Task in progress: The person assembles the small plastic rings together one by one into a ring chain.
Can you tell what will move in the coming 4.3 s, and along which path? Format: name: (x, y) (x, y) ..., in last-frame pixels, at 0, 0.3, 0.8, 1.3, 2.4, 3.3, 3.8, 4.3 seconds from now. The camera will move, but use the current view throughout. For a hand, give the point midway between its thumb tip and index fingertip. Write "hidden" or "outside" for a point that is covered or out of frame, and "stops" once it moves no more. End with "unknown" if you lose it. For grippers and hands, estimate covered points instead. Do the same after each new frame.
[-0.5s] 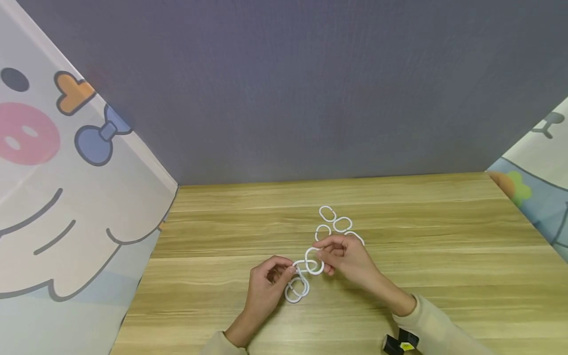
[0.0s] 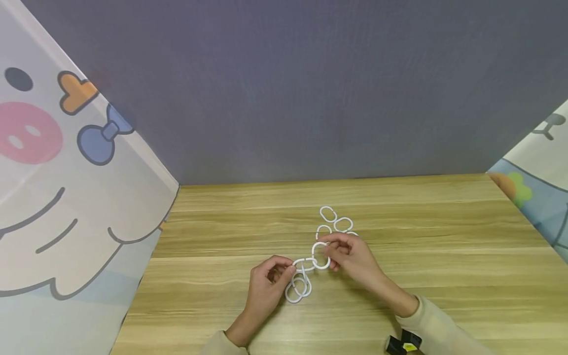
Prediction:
white plastic ring: (321, 255) (323, 257) (323, 258) (322, 255) (313, 259) (308, 266) stops
right hand: (322, 251) (327, 254) (327, 253) (330, 254) (324, 264) (319, 275) (327, 263) (341, 250)

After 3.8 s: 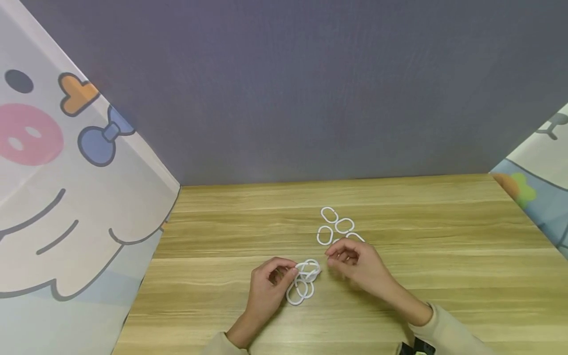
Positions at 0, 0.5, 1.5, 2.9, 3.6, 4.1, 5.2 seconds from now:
white plastic ring: (355, 240) (355, 240) (355, 240) (358, 241) (359, 244) (358, 243) (344, 253)
right hand: (328, 265) (342, 251) (353, 249) (357, 245) (364, 242) (363, 240) (349, 251)

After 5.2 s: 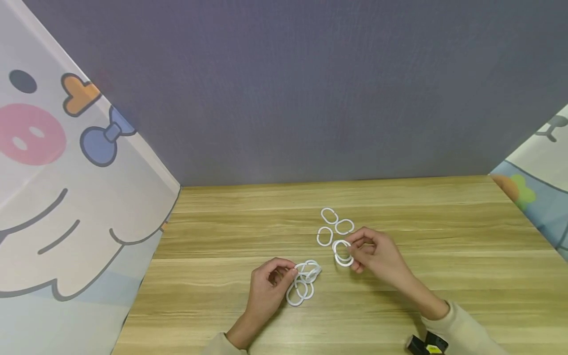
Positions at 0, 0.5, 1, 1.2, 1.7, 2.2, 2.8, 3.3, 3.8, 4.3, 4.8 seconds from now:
white plastic ring: (344, 253) (336, 258) (326, 263) (324, 264) (317, 264) (319, 264) (324, 258) (323, 255) (320, 255) (317, 264) (312, 270)
right hand: (349, 252) (342, 257) (332, 261) (328, 263) (321, 263) (322, 261) (331, 259) (332, 259) (330, 263) (326, 273) (320, 283)

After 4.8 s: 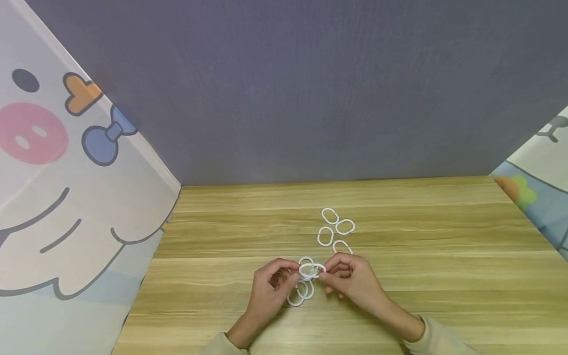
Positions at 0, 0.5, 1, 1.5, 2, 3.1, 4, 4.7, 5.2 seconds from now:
right hand: (321, 283) (320, 285) (326, 275) (334, 264) (338, 261) (344, 267) (344, 250) stops

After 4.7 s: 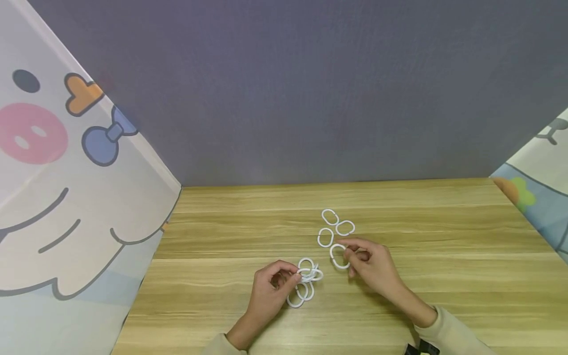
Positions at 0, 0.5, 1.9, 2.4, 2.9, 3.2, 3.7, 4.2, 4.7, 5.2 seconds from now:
white plastic ring: (340, 256) (338, 257) (321, 270) (322, 271) (326, 266) (329, 264) (327, 259) (325, 265) (317, 274) (312, 278)
right hand: (343, 252) (344, 254) (323, 268) (322, 269) (330, 263) (336, 266) (336, 267) (333, 273) (325, 284) (321, 291)

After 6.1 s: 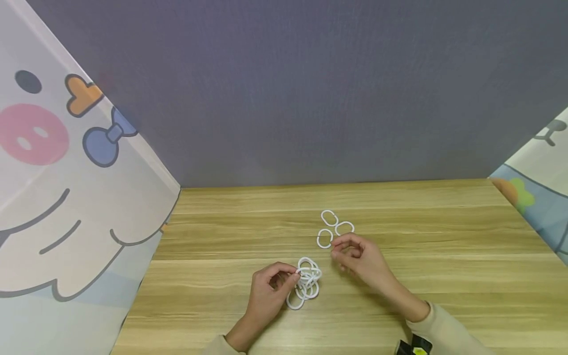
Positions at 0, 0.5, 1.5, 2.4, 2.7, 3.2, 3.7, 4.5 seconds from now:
white plastic ring: (325, 239) (325, 239) (326, 239) (326, 241) (326, 242) (326, 247) (327, 250) (325, 259)
right hand: (333, 255) (332, 246) (326, 241) (327, 246) (328, 246) (330, 248) (332, 250) (330, 259)

